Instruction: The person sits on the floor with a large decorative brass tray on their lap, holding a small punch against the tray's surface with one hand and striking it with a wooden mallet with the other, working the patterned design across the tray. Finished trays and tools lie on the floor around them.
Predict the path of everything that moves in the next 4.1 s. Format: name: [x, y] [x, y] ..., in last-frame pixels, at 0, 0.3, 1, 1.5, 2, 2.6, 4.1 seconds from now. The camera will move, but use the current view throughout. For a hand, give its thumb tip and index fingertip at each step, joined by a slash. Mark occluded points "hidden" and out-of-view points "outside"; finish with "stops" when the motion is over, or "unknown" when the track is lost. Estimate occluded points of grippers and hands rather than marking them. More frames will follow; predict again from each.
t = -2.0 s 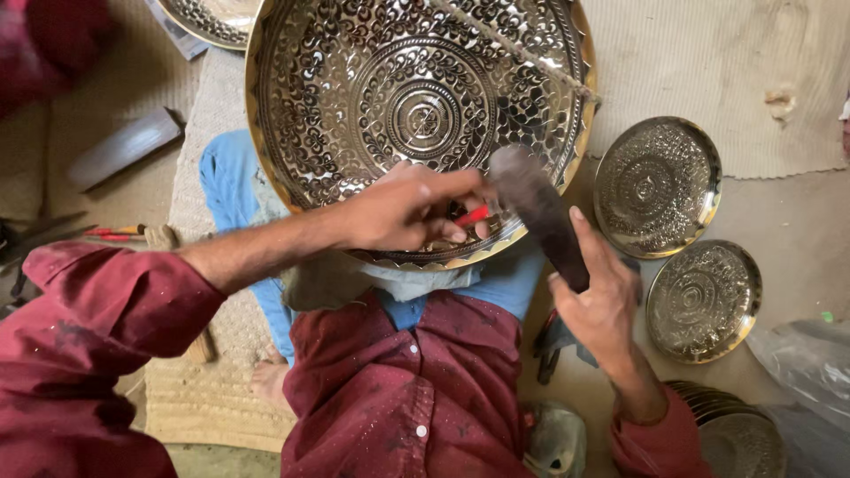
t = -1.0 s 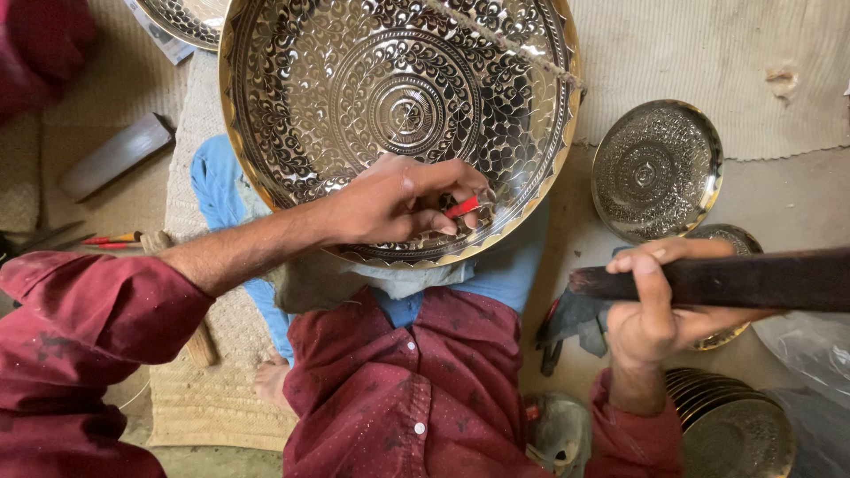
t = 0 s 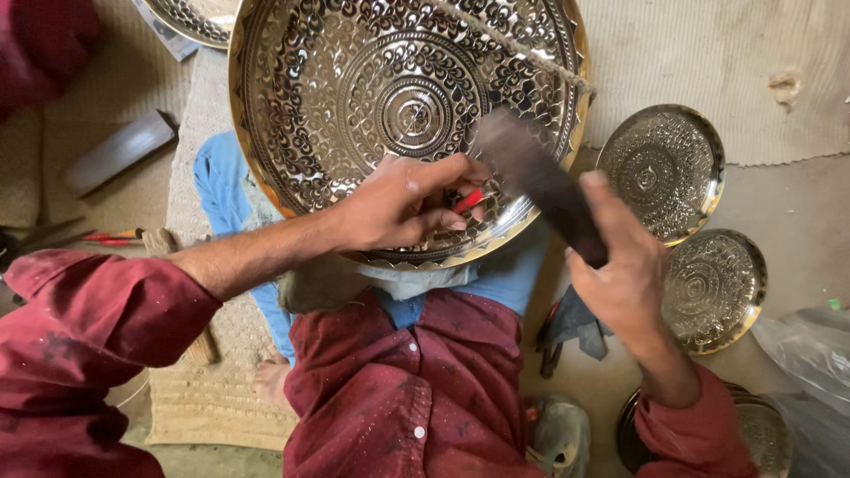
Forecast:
dark wooden mallet: [545, 186] [619, 160] [532, 194] [572, 181] [730, 228] [556, 164] [592, 168]
small red-handled punch: [467, 202] [469, 203] [470, 203] [462, 183] [459, 193] [460, 188] [469, 187]
left hand: [462, 224]/[486, 177] [462, 221]/[487, 175] [456, 219]/[487, 179] [464, 208]/[482, 169] [451, 206]/[476, 166] [457, 207]/[470, 168] [454, 197]/[486, 161]
right hand: [575, 242]/[595, 178] [568, 245]/[624, 163] [581, 233]/[579, 183] [555, 248]/[600, 173] [635, 222]/[783, 211] [573, 229]/[602, 156] [579, 228]/[610, 159]

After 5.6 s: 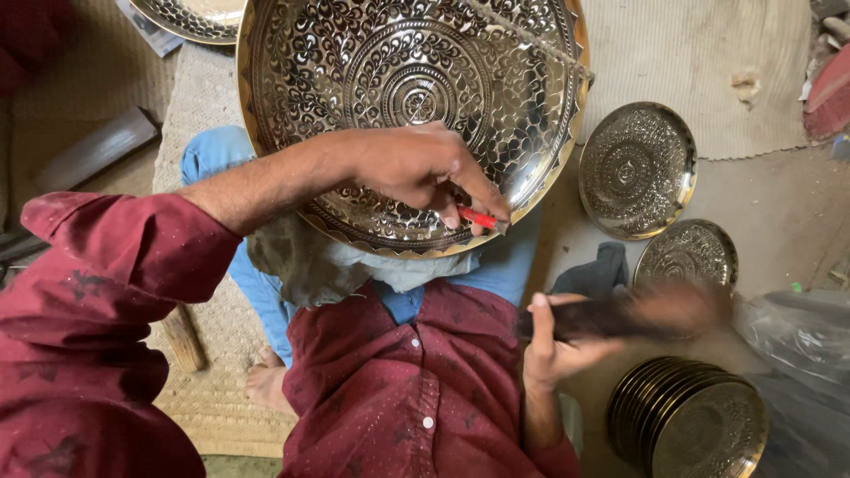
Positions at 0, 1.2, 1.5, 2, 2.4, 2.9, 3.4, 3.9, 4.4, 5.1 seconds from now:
dark wooden mallet: [624, 315] [605, 272] [552, 253] [625, 278] [592, 269] [601, 302] [626, 304] [611, 305] [529, 261] [587, 270]
small red-handled punch: [477, 218] [478, 220] [479, 221] [485, 213] [483, 260] [472, 223] [463, 192] [460, 221] [460, 228] [460, 230]
left hand: [454, 214]/[506, 214] [450, 209]/[511, 221] [455, 212]/[507, 221] [460, 213]/[511, 209] [440, 248]/[492, 277] [370, 465]/outside [448, 194]/[492, 181] [441, 221]/[491, 220] [441, 230]/[495, 224] [442, 242]/[497, 230]
right hand: [543, 297]/[617, 298] [544, 285]/[580, 262] [550, 285]/[579, 261] [549, 285]/[594, 272] [526, 283]/[585, 263] [531, 270]/[608, 259] [537, 279]/[584, 260] [528, 295]/[567, 286] [525, 286]/[564, 269] [527, 282]/[559, 269]

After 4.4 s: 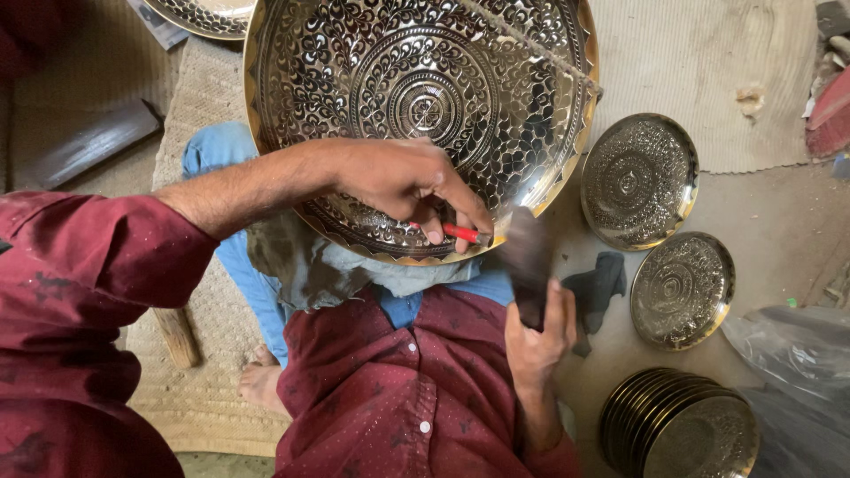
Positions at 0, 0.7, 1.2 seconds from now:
dark wooden mallet: [529, 268] [586, 280] [526, 258]

